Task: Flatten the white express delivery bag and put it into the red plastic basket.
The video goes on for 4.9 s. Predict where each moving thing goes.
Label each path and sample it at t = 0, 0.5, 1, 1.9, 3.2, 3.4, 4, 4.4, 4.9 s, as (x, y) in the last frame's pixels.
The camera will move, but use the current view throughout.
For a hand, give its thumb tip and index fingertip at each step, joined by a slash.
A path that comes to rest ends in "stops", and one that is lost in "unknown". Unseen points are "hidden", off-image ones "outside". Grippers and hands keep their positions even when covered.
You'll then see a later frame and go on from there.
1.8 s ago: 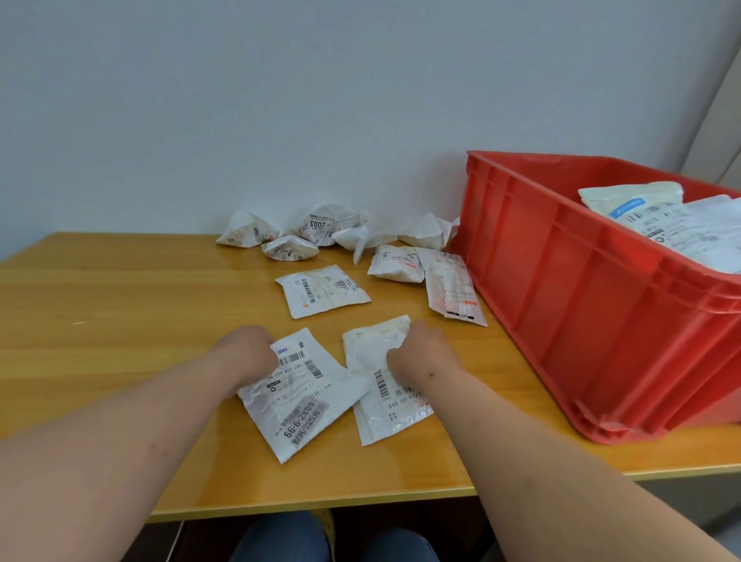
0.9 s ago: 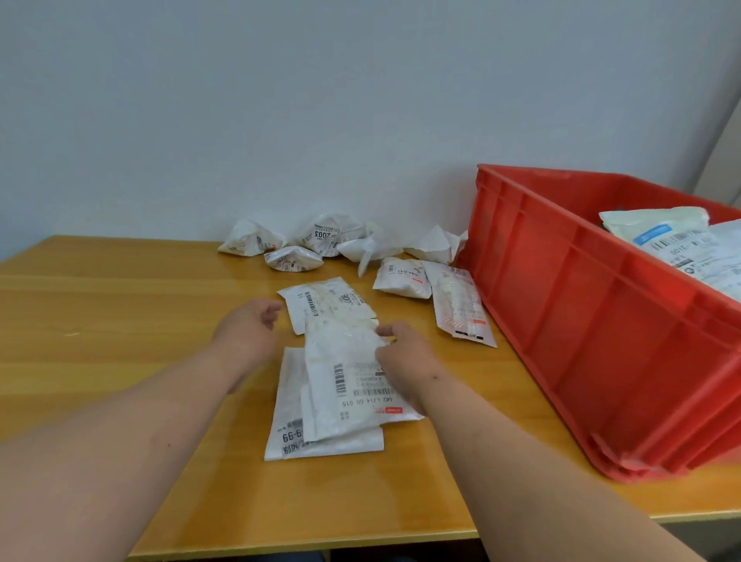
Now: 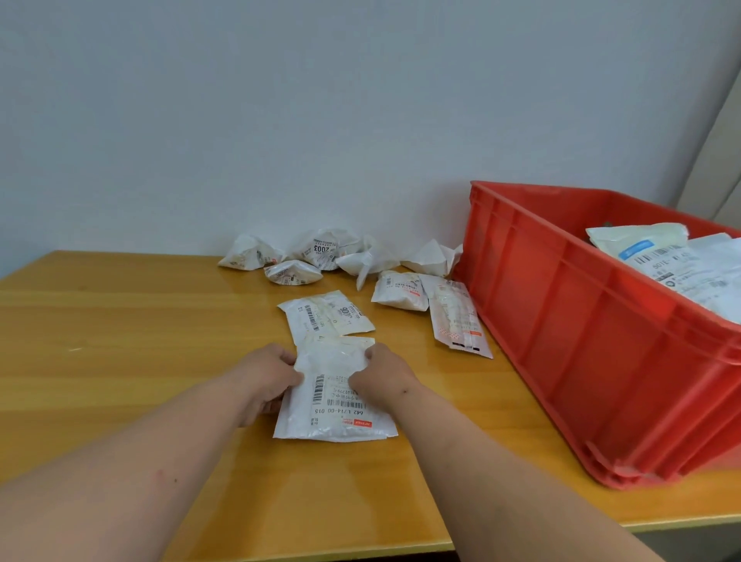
white delivery bag labeled 66-6: (286, 411) (343, 373) (354, 380) stops
white delivery bag with red logo: (336, 392) (370, 365) (415, 355) (418, 362) stops
white delivery bag labeled 9006: (325, 316) (325, 316) (325, 315) (272, 397) (274, 414) (275, 412) (270, 419) stops
left hand: (299, 377)/(302, 368) (341, 340)/(337, 332) (322, 342)/(320, 325) (243, 381)/(270, 381) (258, 399)/(254, 367) (263, 404)/(255, 368) (262, 464)/(259, 384) (261, 465)/(263, 379) (252, 407)/(239, 350)
right hand: (360, 374)/(365, 353) (360, 335)/(363, 312) (354, 345)/(357, 332) (289, 375)/(286, 351) (278, 402)/(289, 372) (271, 415)/(287, 373) (279, 414)/(285, 381) (265, 431)/(287, 382) (271, 427)/(293, 382)

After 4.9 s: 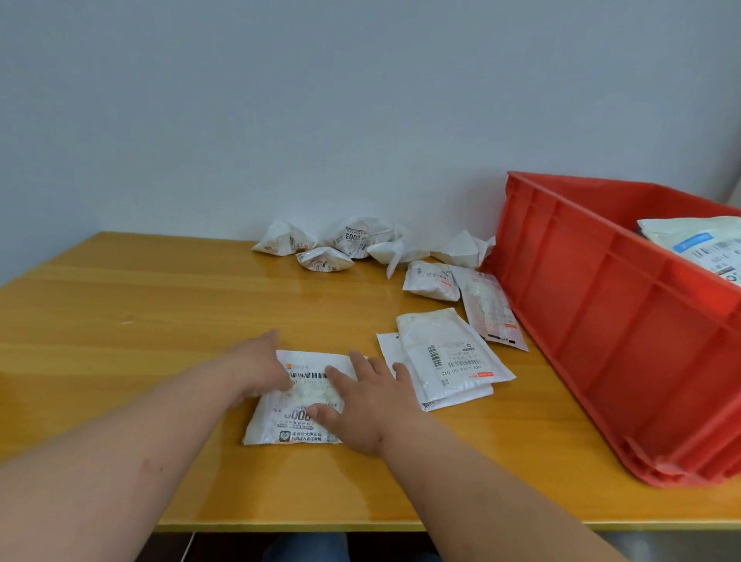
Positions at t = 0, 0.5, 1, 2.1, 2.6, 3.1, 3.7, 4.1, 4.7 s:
white delivery bag labeled 66-6: (396, 356) (396, 356) (453, 399) (395, 379) (329, 338) (310, 379) (328, 324) hidden hidden
white delivery bag with red logo: (450, 351) (450, 351) (440, 354) (430, 367) (374, 325) (356, 364) (370, 314) (463, 239) outside
white delivery bag labeled 9006: (303, 397) (319, 349) (356, 366) (325, 380) (331, 395) (298, 401) hidden hidden hidden
left hand: (291, 385)/(277, 331) (294, 322)/(303, 318) (331, 327)/(332, 333) (280, 359)/(292, 354) (282, 366)/(298, 353) (318, 352)/(308, 344) (345, 305)/(334, 291) (418, 266)/(410, 218) outside
right hand: (310, 404)/(329, 363) (350, 344)/(367, 296) (457, 347)/(477, 328) (443, 371)/(449, 361) (381, 335)/(388, 315) (349, 365)/(369, 350) (393, 321)/(415, 297) (506, 262)/(502, 204) outside

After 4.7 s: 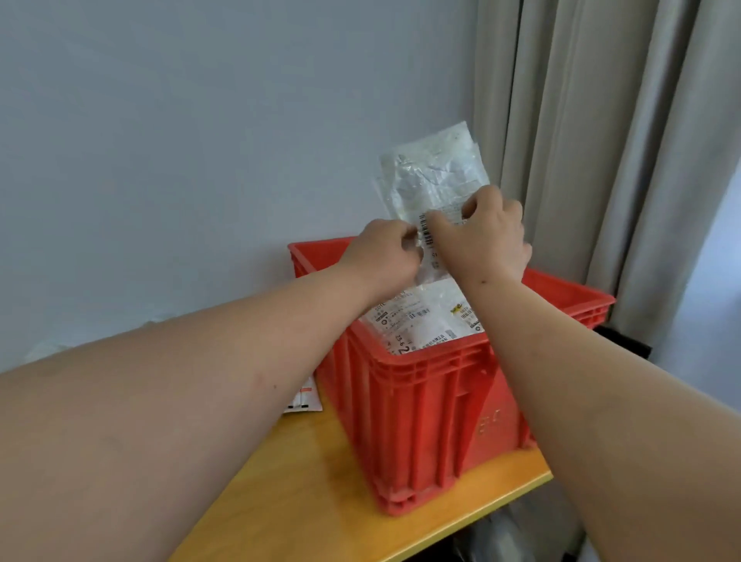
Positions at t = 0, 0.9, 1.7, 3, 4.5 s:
white delivery bag with red logo: (435, 189) (503, 295) hidden hidden hidden
white delivery bag labeled 6611: (198, 341) (198, 341) (198, 341) (135, 365) (138, 449)
white delivery bag labeled 3017: (104, 376) (104, 376) (104, 376) (78, 379) (64, 394)
left hand: (415, 244)/(417, 246) (329, 252)/(342, 245) (141, 394)/(144, 373) (87, 398)/(80, 356) (72, 476)/(96, 472)
right hand: (437, 212)/(463, 213) (378, 234)/(377, 236) (181, 383)/(185, 374) (141, 348)/(132, 351) (185, 410)/(180, 412)

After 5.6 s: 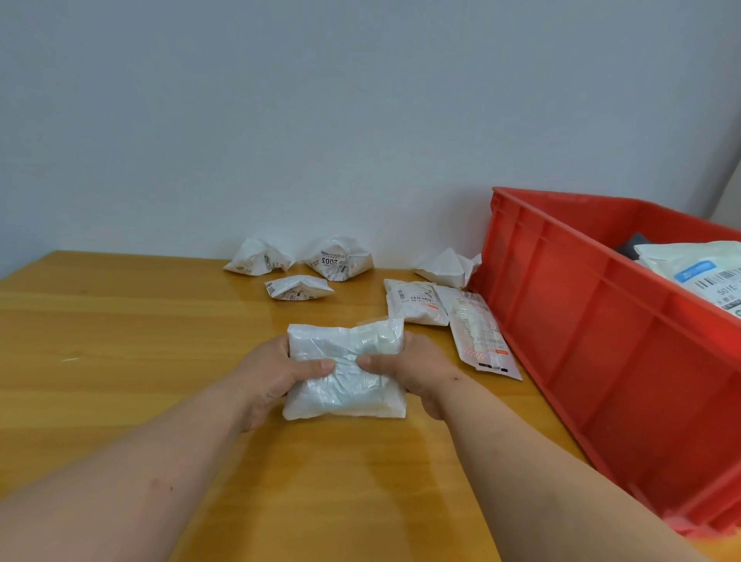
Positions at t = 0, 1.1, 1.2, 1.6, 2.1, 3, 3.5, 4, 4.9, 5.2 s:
white delivery bag labeled 6611: (346, 371) (341, 400) (341, 402) (345, 399) (344, 403) (352, 414) stops
left hand: (339, 369)/(331, 347) (324, 406)/(318, 413) (325, 407)/(321, 400) (343, 405)/(335, 391) (341, 410)/(337, 372) (356, 424)/(345, 381) (367, 432)/(345, 370) (356, 424)/(339, 377) (359, 443)/(354, 390) (353, 435)/(349, 394)
right hand: (350, 364)/(359, 348) (359, 405)/(364, 383) (360, 411)/(359, 374) (361, 412)/(356, 378) (356, 412)/(356, 391) (364, 405)/(373, 402) (361, 409)/(363, 370) (382, 399)/(394, 416) (374, 437)/(374, 417) (356, 426)/(366, 404)

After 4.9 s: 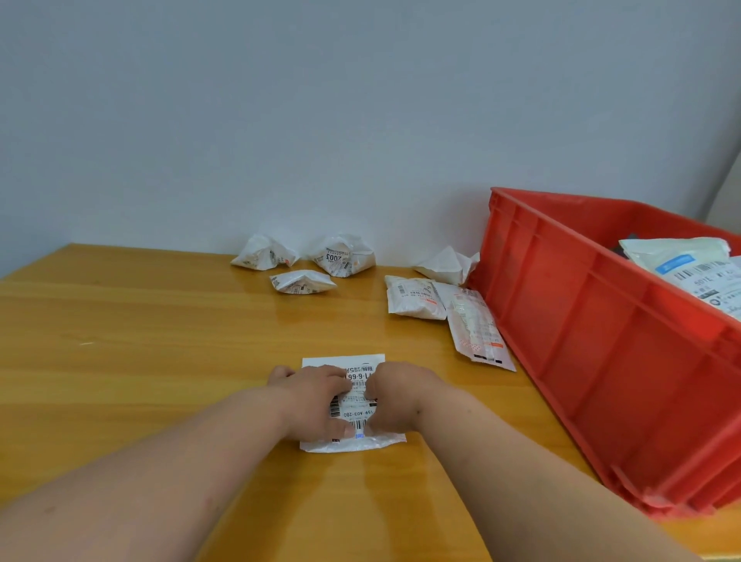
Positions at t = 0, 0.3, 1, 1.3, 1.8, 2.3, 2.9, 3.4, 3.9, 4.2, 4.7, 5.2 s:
white delivery bag labeled 6611: (352, 402) (351, 406) (356, 420) (356, 420) (356, 420) (356, 420) (356, 420) (356, 420) (356, 420) (356, 420) (356, 420) (355, 441)
white delivery bag labeled 3017: (302, 282) (302, 282) (302, 282) (300, 278) (304, 296) (314, 340) (343, 375) (351, 360) (342, 364) (352, 334) (347, 377) (354, 398)
left hand: (358, 424)/(354, 377) (352, 417)/(349, 380) (293, 305)/(296, 288) (284, 297)/(293, 284) (285, 265)/(286, 242) (300, 297)/(298, 294) (324, 359)/(338, 343) (336, 376)/(341, 336) (320, 349)/(357, 324) (333, 308)/(303, 301) (331, 345)/(333, 306) (348, 395)/(343, 362)
right hand: (372, 419)/(373, 402) (355, 409)/(365, 390) (334, 317)/(325, 309) (333, 311)/(323, 289) (339, 270)/(334, 271) (343, 328)/(353, 320) (346, 345)/(344, 335) (368, 336)/(371, 337) (356, 327)/(359, 311) (374, 322)/(390, 312) (379, 377)/(377, 355) (377, 390)/(362, 368)

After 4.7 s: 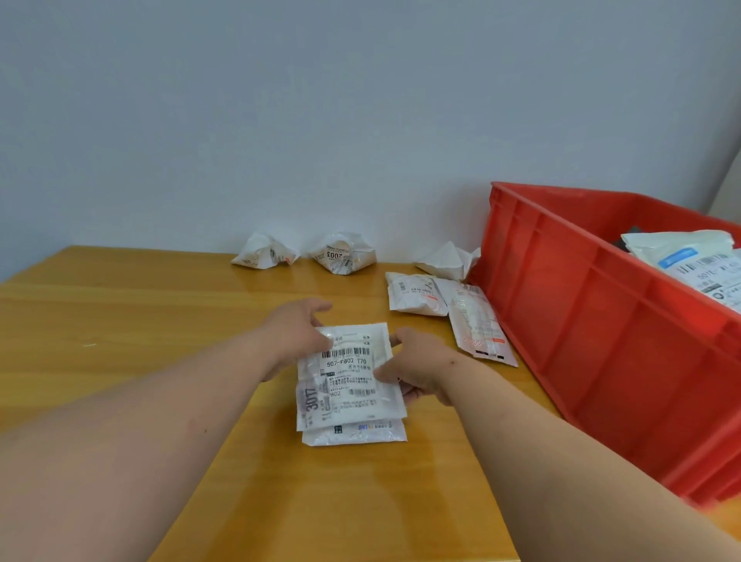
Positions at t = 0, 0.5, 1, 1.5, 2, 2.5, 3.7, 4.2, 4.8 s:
white delivery bag labeled 6611: (355, 432) (358, 439) (342, 450) (338, 452) (342, 454) (336, 455) (352, 264) (526, 242) outside
white delivery bag labeled 3017: (348, 375) (356, 397) (345, 405) (348, 404) (342, 403) (347, 403) (376, 327) (600, 147) outside
left hand: (332, 343)/(334, 304) (350, 393)/(345, 361) (350, 438)/(344, 369) (361, 426)/(346, 373) (354, 431)/(346, 365) (357, 434)/(348, 365) (350, 321)/(360, 301) (576, 188)/(529, 104) outside
right hand: (381, 375)/(379, 354) (379, 388)/(363, 366) (358, 398)/(357, 360) (360, 400)/(356, 370) (345, 392)/(351, 358) (344, 393)/(354, 358) (400, 331)/(413, 270) (657, 165)/(685, 71) outside

